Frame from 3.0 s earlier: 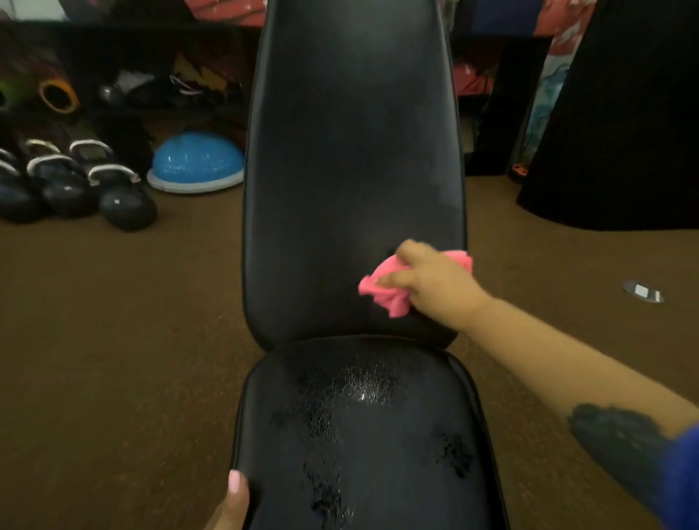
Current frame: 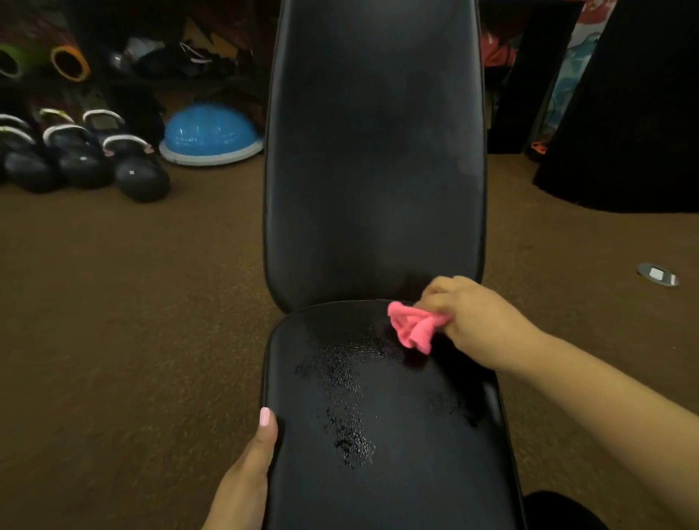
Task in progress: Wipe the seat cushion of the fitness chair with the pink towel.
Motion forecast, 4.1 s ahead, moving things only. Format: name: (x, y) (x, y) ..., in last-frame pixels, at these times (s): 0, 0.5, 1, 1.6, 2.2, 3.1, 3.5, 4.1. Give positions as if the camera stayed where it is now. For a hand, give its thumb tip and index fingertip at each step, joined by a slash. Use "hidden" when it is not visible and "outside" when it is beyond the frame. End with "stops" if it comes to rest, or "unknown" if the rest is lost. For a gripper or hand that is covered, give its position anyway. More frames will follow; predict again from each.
pink towel: hidden hidden (349, 318) (306, 304) (270, 364) (302, 371) (349, 349) (334, 418)

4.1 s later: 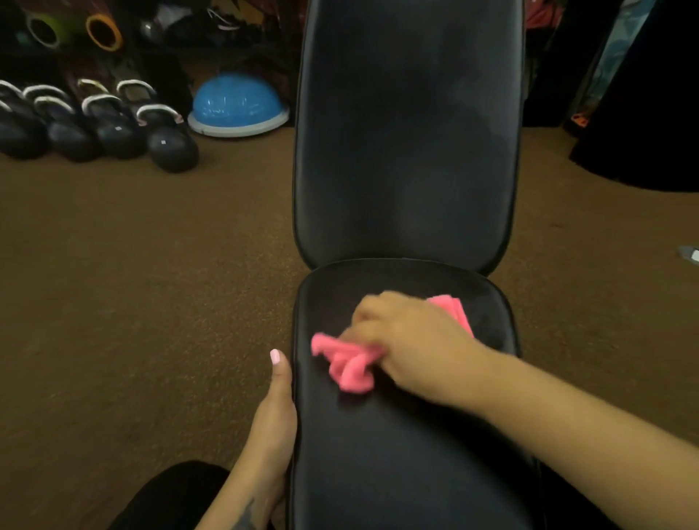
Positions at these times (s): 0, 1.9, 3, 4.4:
pink towel: (358, 358) hidden (442, 399) (373, 447)

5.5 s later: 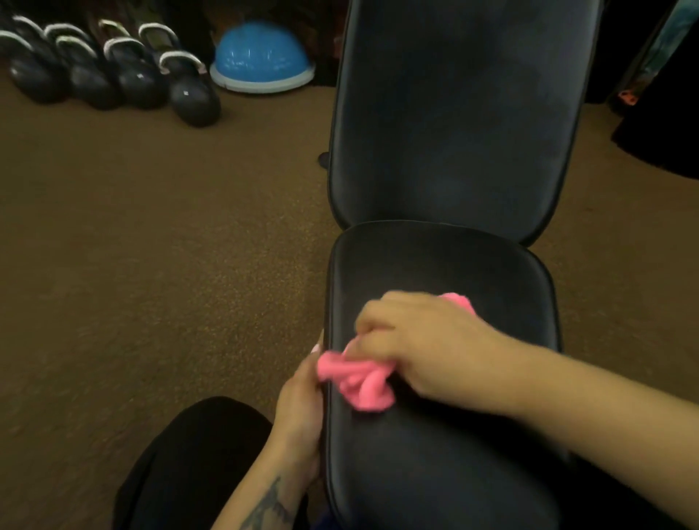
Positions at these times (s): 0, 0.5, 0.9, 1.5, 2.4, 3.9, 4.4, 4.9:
pink towel: (365, 376) (362, 313) (346, 325) (408, 316) (427, 447) (520, 301) hidden hidden
left hand: (337, 364)/(360, 364) (331, 343)/(350, 341) (333, 338)/(353, 343) (320, 328)/(353, 337) (337, 328)/(367, 345) (333, 333)/(357, 348) unknown
right hand: (388, 371)/(351, 366) (387, 297)/(355, 297) (370, 311)/(338, 314) (433, 303)/(393, 306) (455, 432)/(410, 434) (550, 310)/(519, 296) unknown

